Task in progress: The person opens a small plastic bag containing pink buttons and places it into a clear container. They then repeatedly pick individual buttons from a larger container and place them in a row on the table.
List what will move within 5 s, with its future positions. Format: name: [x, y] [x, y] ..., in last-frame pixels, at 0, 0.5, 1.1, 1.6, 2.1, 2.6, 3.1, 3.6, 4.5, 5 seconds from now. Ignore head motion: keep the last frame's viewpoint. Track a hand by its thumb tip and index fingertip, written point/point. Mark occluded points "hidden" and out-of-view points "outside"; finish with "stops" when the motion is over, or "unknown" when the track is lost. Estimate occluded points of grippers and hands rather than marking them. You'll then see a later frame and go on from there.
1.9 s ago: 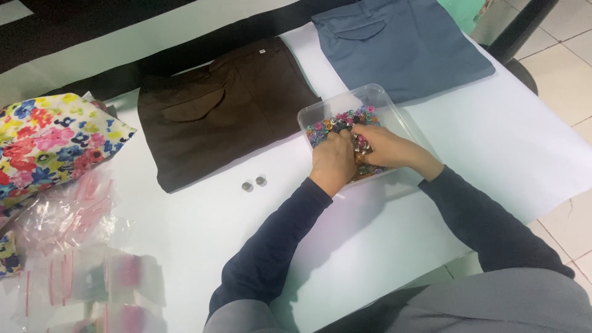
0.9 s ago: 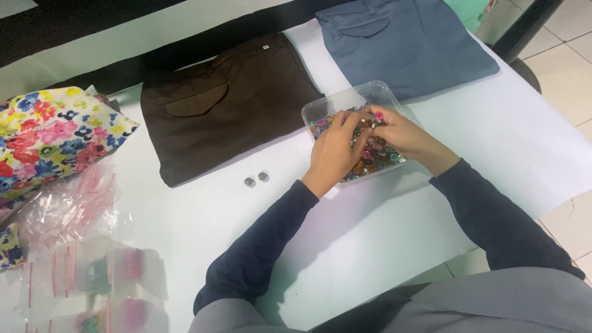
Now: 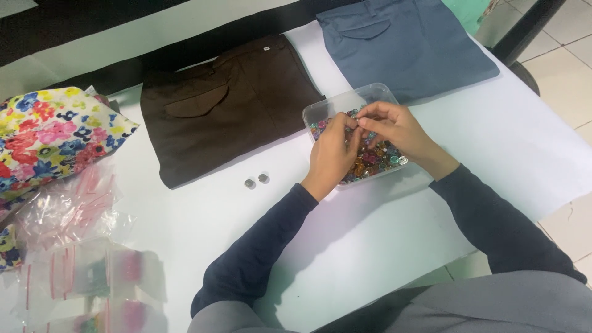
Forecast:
dark round faceted button: [357, 121] [359, 121] [350, 115] [240, 140] [211, 189] [223, 185] [232, 176] [234, 176] [217, 190] [217, 190]
left hand: [359, 131]/[354, 129] [361, 131]/[352, 120] [343, 120]/[343, 112] [242, 139]/[243, 139] [207, 182]/[208, 180] [220, 179]/[222, 179] [229, 171]/[230, 172] [230, 171]/[231, 173] [262, 148]/[252, 137] [363, 172]/[351, 156]
right hand: [360, 121]/[356, 117] [362, 120]/[359, 119] [358, 123]/[357, 114] [247, 142]/[244, 131] [233, 186]/[235, 166] [243, 185]/[241, 170] [242, 181]/[242, 167] [244, 177]/[245, 167] [259, 161]/[256, 128] [356, 168]/[342, 118]

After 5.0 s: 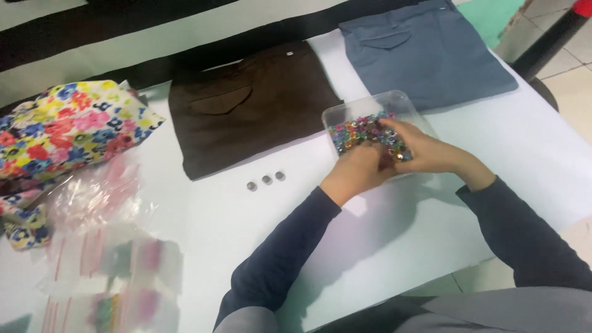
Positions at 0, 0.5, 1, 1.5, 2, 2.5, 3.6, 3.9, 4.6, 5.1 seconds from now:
dark round faceted button: hidden hidden hidden hidden hidden [371, 127] [250, 153] [226, 177] [238, 182] [236, 184]
left hand: [394, 174]/[380, 159] [382, 173]/[370, 144] [376, 152]/[364, 138] [382, 141]/[384, 118] [377, 134]/[383, 127] [369, 129]/[370, 123] [257, 160]/[249, 149] [232, 182]/[229, 171] [238, 189]/[240, 180] [238, 188]/[240, 181]
right hand: [389, 169]/[377, 120] [386, 177]/[368, 134] [386, 146]/[368, 134] [381, 138]/[371, 127] [382, 137]/[371, 126] [385, 126]/[374, 118] [256, 145]/[251, 145] [245, 174]/[243, 166] [250, 181]/[253, 174] [251, 182]/[251, 175]

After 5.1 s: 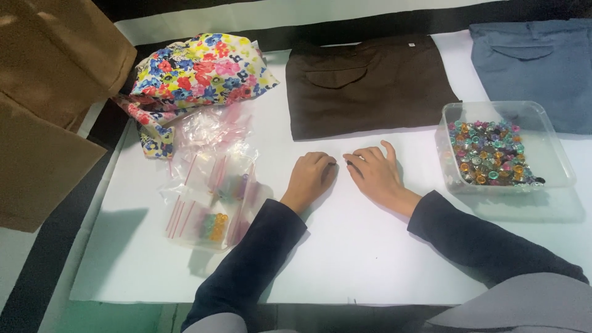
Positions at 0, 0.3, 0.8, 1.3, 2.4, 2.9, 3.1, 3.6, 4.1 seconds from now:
left hand: [331, 168]/[335, 163] [331, 169]/[334, 164] [331, 170]/[333, 163] [332, 170]/[333, 163] [331, 169]/[332, 162] [347, 157]/[348, 146] [402, 131]/[404, 118] [470, 190]/[469, 155] [464, 181]/[461, 154]
right hand: [349, 165]/[349, 159] [350, 166]/[344, 160] [352, 169]/[351, 156] [361, 165]/[361, 161] [362, 154]/[358, 151] [384, 138]/[376, 135] [442, 123]/[426, 114] [475, 192]/[478, 142] [477, 184]/[468, 150]

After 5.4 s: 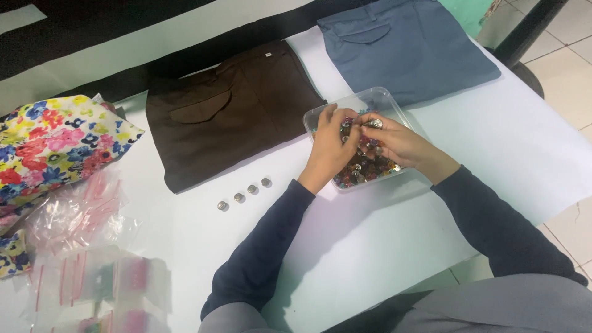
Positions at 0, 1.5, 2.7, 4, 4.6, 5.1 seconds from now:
dark round faceted button: hidden [221, 176] [199, 206] [193, 208] stops
left hand: [356, 126]/[356, 113] [221, 175]/[221, 171] [195, 201]/[199, 198] [207, 206]/[196, 195] [212, 205]/[204, 194] [213, 206]/[203, 196]
right hand: [364, 129]/[355, 126] [241, 181]/[232, 169] [216, 206]/[215, 197] [231, 200]/[229, 187] [232, 198]/[227, 184] [243, 191]/[238, 182]

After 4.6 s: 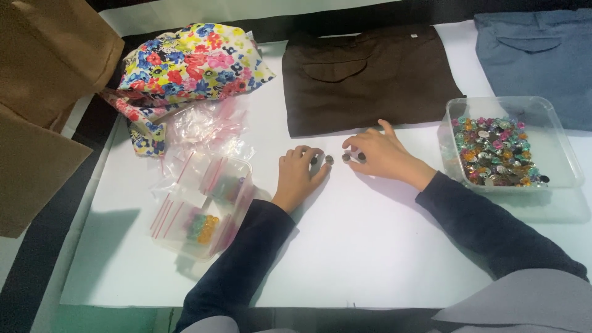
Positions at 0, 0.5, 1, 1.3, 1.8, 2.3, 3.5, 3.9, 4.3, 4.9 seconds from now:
dark round faceted button: hidden hidden hidden hidden hidden hidden hidden hidden [522, 132] [491, 125]
left hand: [328, 164]/[321, 152] [328, 165]/[320, 153] [354, 133]/[350, 120] [463, 160]/[469, 142] [483, 186]/[471, 150] [475, 171]/[469, 155] [516, 141]/[516, 129] [512, 136]/[509, 133] [510, 138]/[503, 141] [482, 126]/[481, 124]
right hand: [351, 164]/[348, 150] [362, 162]/[357, 152] [394, 146]/[390, 132] [485, 153]/[485, 131] [494, 187]/[485, 155] [493, 174]/[482, 144] [516, 142]/[503, 131] [519, 140]/[505, 134] [527, 133]/[518, 129] [483, 130]/[484, 124]

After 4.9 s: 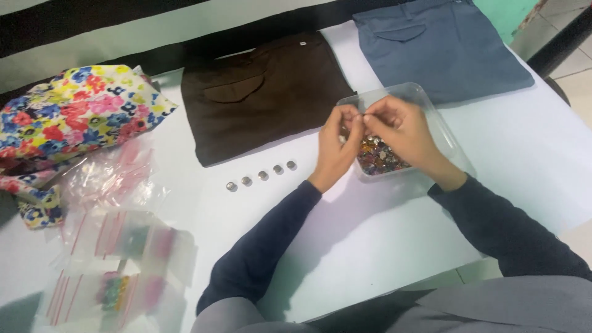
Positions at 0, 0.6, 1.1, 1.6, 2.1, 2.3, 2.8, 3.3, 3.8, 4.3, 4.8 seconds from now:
dark round faceted button: [362, 116] [296, 174] [299, 173] [294, 177] stops
left hand: [359, 118]/[359, 115] [255, 183]/[242, 169] [252, 177]/[244, 168] [261, 165]/[250, 154] [380, 155]/[381, 135] [390, 168]/[380, 135] [378, 158]/[370, 138] [383, 141]/[374, 127] [385, 137]/[380, 120] [394, 137]/[390, 134] [395, 142]/[392, 137]
right hand: [362, 120]/[361, 115] [299, 173]/[299, 173] [300, 168]/[303, 168] [302, 158]/[300, 147] [387, 146]/[379, 128] [387, 169]/[377, 129] [389, 155]/[379, 131] [392, 129]/[384, 118] [405, 116]/[390, 110] [407, 118]/[387, 110] [408, 123]/[387, 112]

